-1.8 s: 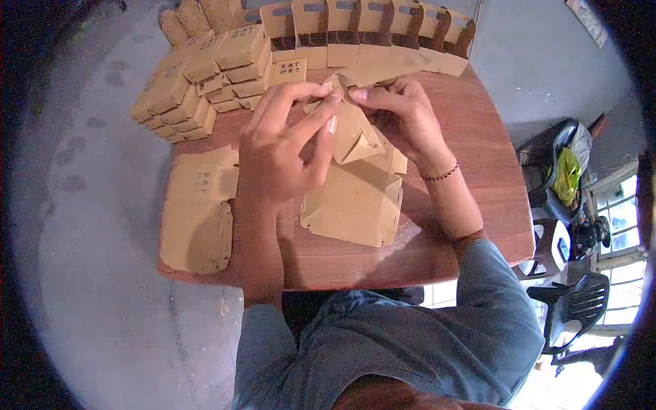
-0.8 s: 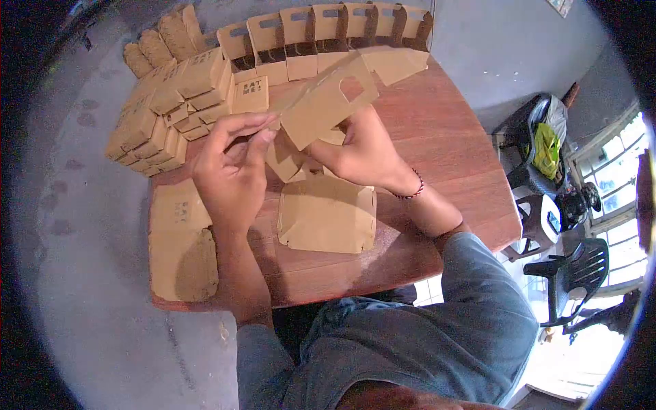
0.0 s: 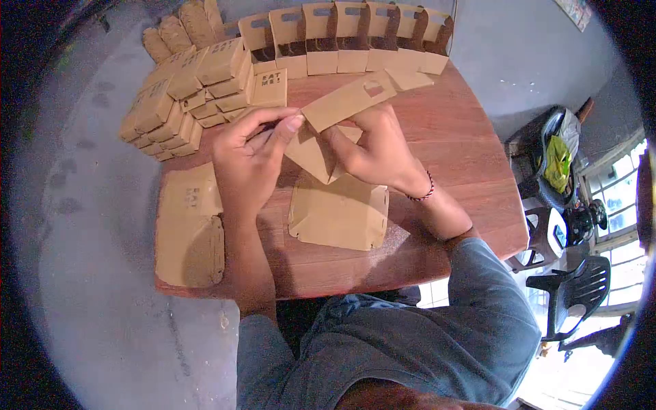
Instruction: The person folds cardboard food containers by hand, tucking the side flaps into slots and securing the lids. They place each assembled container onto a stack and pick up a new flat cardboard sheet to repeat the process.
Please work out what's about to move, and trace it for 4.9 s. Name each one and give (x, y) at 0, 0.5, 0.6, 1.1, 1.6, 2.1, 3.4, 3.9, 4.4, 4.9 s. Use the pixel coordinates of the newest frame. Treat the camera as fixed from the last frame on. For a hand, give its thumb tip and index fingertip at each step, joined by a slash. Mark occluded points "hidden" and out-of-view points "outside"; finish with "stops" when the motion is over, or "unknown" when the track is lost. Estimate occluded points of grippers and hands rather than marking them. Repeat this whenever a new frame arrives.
brown cardboard food box: (326, 125) (291, 113) (284, 108) (307, 101) (340, 135) (327, 130) (316, 155) (275, 156) (308, 137) (337, 140)
left hand: (292, 117)/(292, 112) (245, 109)/(247, 108) (233, 109)/(234, 108) (244, 111)/(240, 111) (320, 137)/(302, 107) (301, 123)/(292, 118) (283, 113)/(272, 108) (198, 120)/(198, 109) (197, 118)/(190, 106) (244, 120)/(235, 100)
right hand: (329, 129)/(316, 117) (326, 118)/(318, 106) (360, 97)/(335, 94) (382, 75)/(368, 84) (334, 109)/(337, 110) (327, 122)/(336, 115) (314, 149)/(304, 135) (347, 217)/(358, 191) (366, 100)/(369, 93) (379, 96)/(384, 84)

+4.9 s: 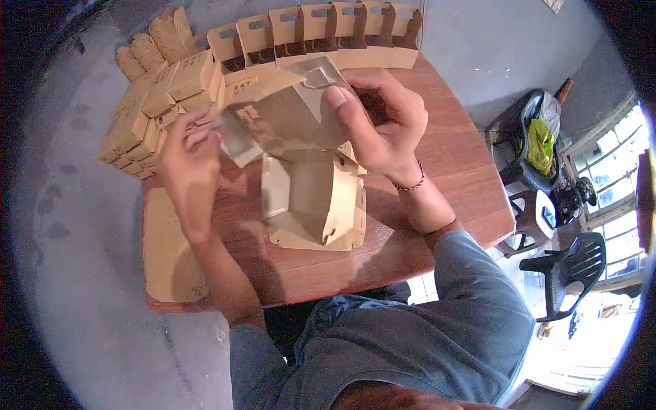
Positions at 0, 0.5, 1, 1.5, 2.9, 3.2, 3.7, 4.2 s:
brown cardboard food box: (297, 143) (283, 153) (286, 169) (270, 158) (272, 166) (274, 172) (286, 170) (285, 161)
left hand: (210, 133)/(201, 114) (210, 141)/(195, 113) (244, 133)/(236, 99) (227, 128)/(244, 112) (262, 138)/(262, 114) (262, 140)/(267, 121) (260, 146)/(260, 117) (270, 140)/(247, 107)
right hand: (330, 95)/(336, 83) (318, 117)/(320, 110) (303, 126)/(298, 117) (292, 125)/(294, 126) (288, 126)/(298, 125) (288, 131)/(300, 128) (290, 139)/(302, 137) (288, 141)/(299, 132)

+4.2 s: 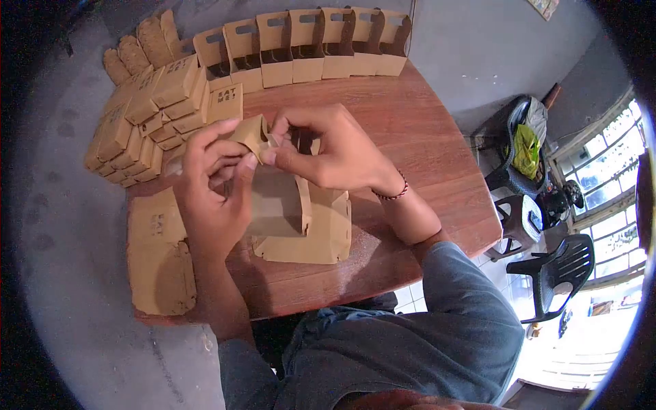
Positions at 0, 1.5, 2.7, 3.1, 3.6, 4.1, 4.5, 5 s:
brown cardboard food box: (269, 179) (244, 104) (179, 152) (187, 125) (77, 318) (93, 326) (102, 286) (131, 241)
left hand: (253, 157)/(229, 121) (255, 215)/(165, 93) (150, 150)/(152, 136) (130, 153)/(153, 111) (128, 147)/(141, 116) (112, 179)/(125, 143) (116, 185)/(122, 150) (128, 192)/(118, 149)
right hand: (271, 158)/(284, 149) (370, 38)/(364, 30) (250, 200)/(246, 180) (267, 155)/(270, 126) (255, 172)/(252, 156) (269, 184)/(253, 168) (275, 205)/(262, 190) (297, 204)/(284, 177)

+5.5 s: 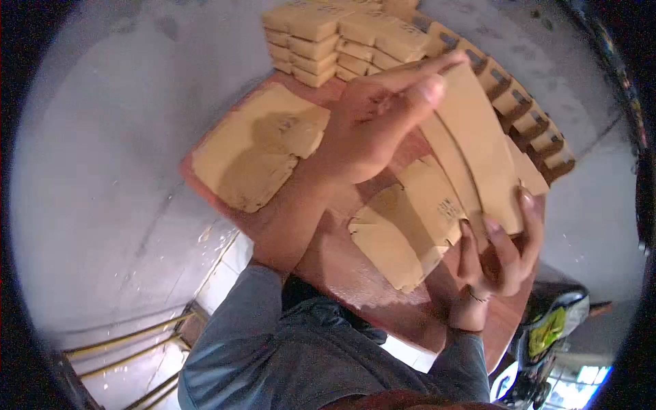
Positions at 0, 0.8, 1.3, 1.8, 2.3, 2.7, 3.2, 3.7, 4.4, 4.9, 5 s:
brown cardboard food box: (474, 149) (463, 141) (448, 152) (464, 143) (421, 87) stops
brown cardboard food box blank: (408, 223) (408, 223) (408, 223) (408, 223) (408, 223) (408, 223) (408, 223) (408, 223) (425, 234) (490, 162) (481, 183)
left hand: (440, 82)/(455, 65) (435, 123)/(448, 126) (433, 80)/(449, 63) (390, 49)/(400, 31) (131, 115)/(156, 73) (149, 92)/(186, 59) (382, 115)/(419, 109) (370, 275)/(419, 255) (403, 275)/(426, 263) (468, 146)/(471, 131) (476, 177)/(482, 162)
right hand: (466, 221)/(490, 218) (469, 163)/(516, 136) (510, 200)/(487, 168) (486, 168)/(473, 155) (432, 90)/(432, 100) (428, 83)/(436, 105) (466, 178)/(467, 184) (456, 220)/(468, 220) (458, 218)/(469, 214) (540, 233)/(577, 204) (535, 239)/(568, 219)

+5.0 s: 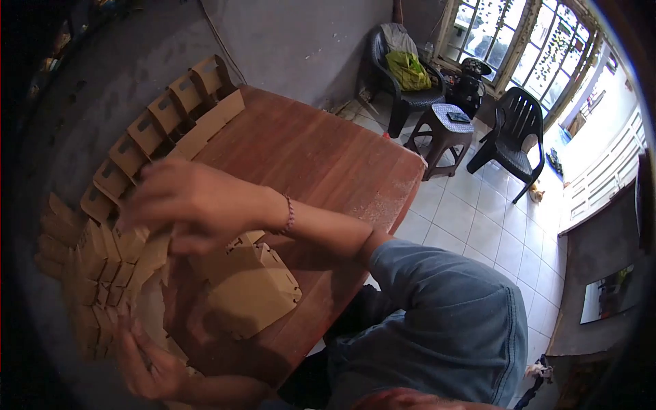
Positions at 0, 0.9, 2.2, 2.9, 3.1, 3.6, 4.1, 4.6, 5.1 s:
brown cardboard food box blank: (149, 282) (198, 282) (211, 289) (152, 270) (148, 243) (143, 193) (150, 193) (155, 201) (156, 204)
left hand: (130, 323)/(121, 313) (142, 295)/(133, 285) (153, 315)/(144, 275) (134, 303)/(133, 301) (177, 298)/(169, 297) (167, 287)/(154, 290) (165, 287)/(152, 290) (161, 293)/(146, 294) (164, 303)/(151, 301)
right hand: (165, 253)/(131, 225) (168, 260)/(161, 258) (166, 260)/(157, 252) (135, 265)/(162, 274) (141, 269)/(153, 274) (154, 275)/(153, 271) (153, 274)/(159, 264) (156, 278)/(157, 268) (158, 288)/(161, 283)

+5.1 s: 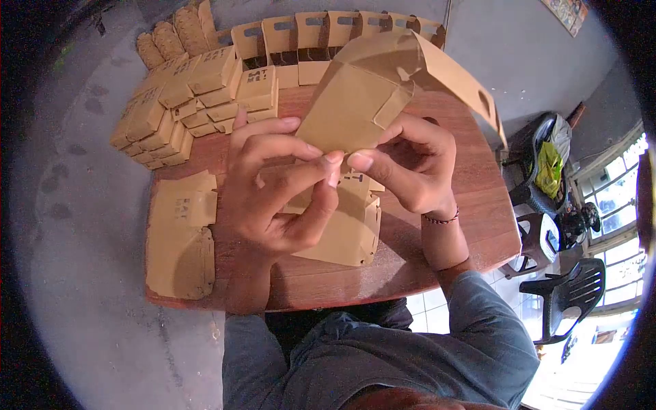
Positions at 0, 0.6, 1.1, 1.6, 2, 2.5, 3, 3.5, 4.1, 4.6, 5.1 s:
brown cardboard food box blank: (374, 90) (379, 94) (362, 101) (388, 151) (352, 132) (347, 134) (341, 142) (341, 148) (349, 127) (342, 109) (240, 81)
left hand: (326, 173)/(332, 160) (310, 170)/(281, 102) (282, 152)/(239, 98) (318, 163)/(297, 112) (296, 126)/(307, 111) (294, 139)/(302, 135) (297, 158)/(316, 147) (304, 143)/(324, 120) (296, 134)/(292, 122) (264, 125)/(257, 115) (198, 113)/(197, 99)
right hand: (354, 157)/(357, 156) (348, 186)/(355, 171) (360, 209)/(358, 142) (351, 192)/(344, 176) (331, 146)/(326, 126) (338, 145)/(328, 124) (331, 138)/(315, 128) (332, 113)/(336, 106) (333, 144)/(339, 119) (459, 78)/(425, 91) (400, 96)/(389, 94)

